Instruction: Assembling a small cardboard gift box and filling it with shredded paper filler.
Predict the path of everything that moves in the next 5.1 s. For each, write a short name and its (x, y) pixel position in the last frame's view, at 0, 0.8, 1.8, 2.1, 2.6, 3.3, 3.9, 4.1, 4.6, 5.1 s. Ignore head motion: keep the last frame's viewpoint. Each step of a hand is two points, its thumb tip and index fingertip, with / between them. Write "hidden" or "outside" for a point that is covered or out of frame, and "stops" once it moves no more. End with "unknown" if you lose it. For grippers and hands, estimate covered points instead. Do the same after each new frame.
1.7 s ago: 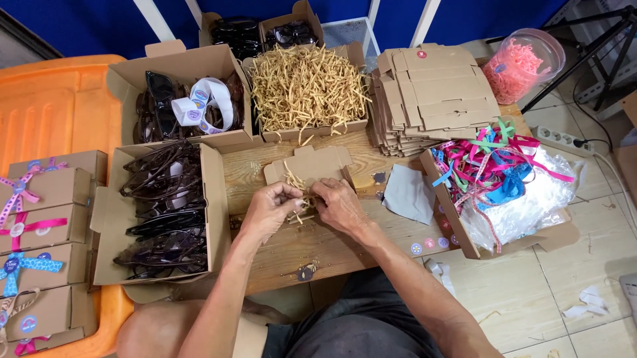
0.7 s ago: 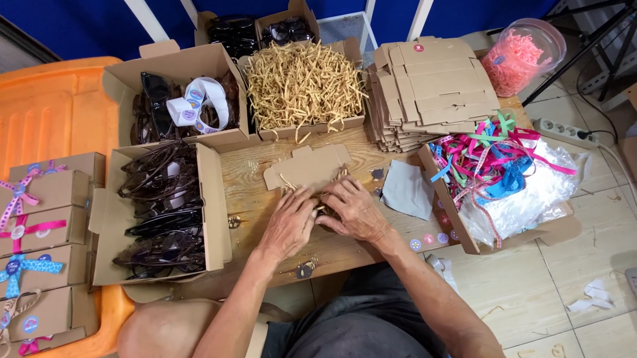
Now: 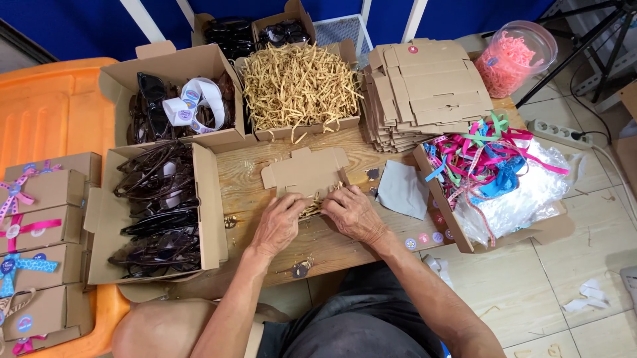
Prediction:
handful of tan shredded paper: (312, 207) (315, 206) (308, 207) (303, 206) (304, 206) (297, 207) (294, 210) (293, 211) (337, 195) (337, 196)
left hand: (299, 210)/(308, 208) (313, 214)/(312, 208) (288, 196)/(289, 193) (269, 191)/(274, 183) (279, 215)/(283, 213) (283, 206)/(283, 207) (283, 205)/(284, 208) (284, 209)/(288, 210) (294, 215)/(290, 207) (284, 210)/(287, 198)
right hand: (321, 209)/(326, 208) (314, 228)/(320, 206) (319, 217)/(330, 203) (322, 211)/(328, 208) (323, 213)/(326, 210) (304, 209)/(306, 201) (291, 201)/(290, 200) (288, 203)/(289, 202) (287, 201)/(290, 200) (282, 215)/(287, 207)

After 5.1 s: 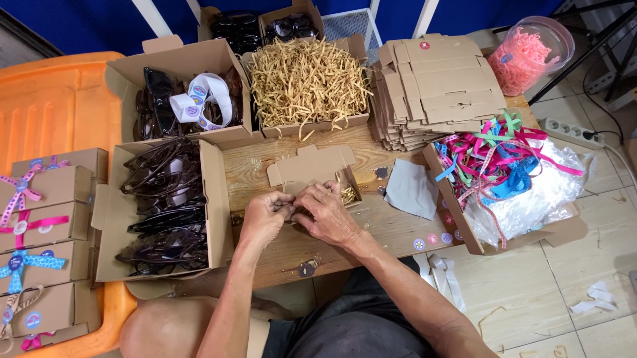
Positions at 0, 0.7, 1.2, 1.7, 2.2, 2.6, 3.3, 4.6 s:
handful of tan shredded paper: (346, 196) (349, 197) (311, 206) (313, 206) (311, 208) (316, 208) (322, 207) (314, 211)
left hand: (292, 210)/(295, 198) (292, 212)/(301, 208) (296, 216)/(299, 213) (312, 216)/(301, 215) (314, 214)/(299, 212) (301, 211)/(298, 206) (307, 214)/(300, 213) (304, 216)/(304, 215)
right hand: (290, 215)/(296, 208) (298, 215)/(302, 214) (319, 218)/(322, 213) (301, 245)/(296, 183) (310, 227)/(303, 201) (317, 231)/(327, 198) (338, 212)/(341, 201) (316, 220)/(330, 214)

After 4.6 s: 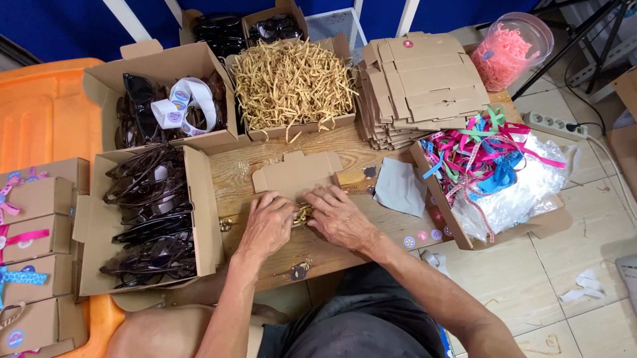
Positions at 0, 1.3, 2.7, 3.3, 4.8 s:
handful of tan shredded paper: (303, 213) (303, 214) (292, 214) stops
left hand: (293, 218)/(293, 217) (273, 207)/(281, 201) (284, 223)/(284, 216) (283, 226)/(288, 213) (285, 226)/(286, 224)
right hand: (304, 221)/(318, 215) (327, 224)/(338, 202) (301, 226)/(306, 222) (302, 222)/(304, 219) (307, 223)/(303, 220)

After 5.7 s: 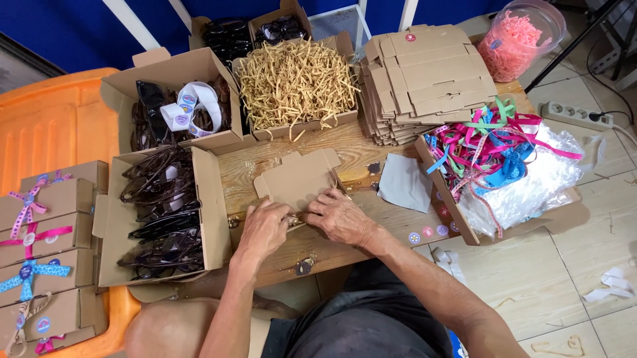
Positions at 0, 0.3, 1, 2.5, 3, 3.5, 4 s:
handful of tan shredded paper: (297, 218) (295, 219) (299, 216) (316, 208) (313, 208) (312, 209) (306, 210)
left hand: (287, 223)/(290, 222) (282, 228)/(284, 230) (297, 230)/(297, 226) (297, 227)/(305, 221) (293, 228)/(304, 222) (292, 228)/(302, 223) (294, 225)/(299, 224)
right hand: (310, 220)/(307, 219) (310, 219)/(312, 220) (312, 217)/(317, 220) (317, 218)/(324, 195) (322, 217)/(332, 209) (320, 217)/(326, 213) (325, 214)/(309, 204)

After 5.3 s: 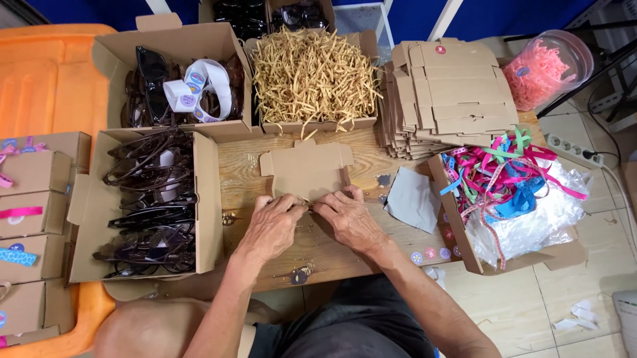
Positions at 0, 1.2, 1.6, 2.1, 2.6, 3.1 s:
small cardboard gift box: (309, 179) (300, 170) (299, 169) (302, 169) (307, 171) (311, 173)
left hand: (295, 220)/(300, 218) (284, 215)/(294, 214) (295, 221)/(299, 213) (293, 218)/(296, 212) (296, 221)/(301, 214) (298, 225)/(301, 196)
right hand: (327, 211)/(317, 211) (327, 202)/(324, 205) (325, 204)/(319, 205) (332, 199)/(324, 196) (345, 204)/(339, 205) (340, 209)/(328, 197)

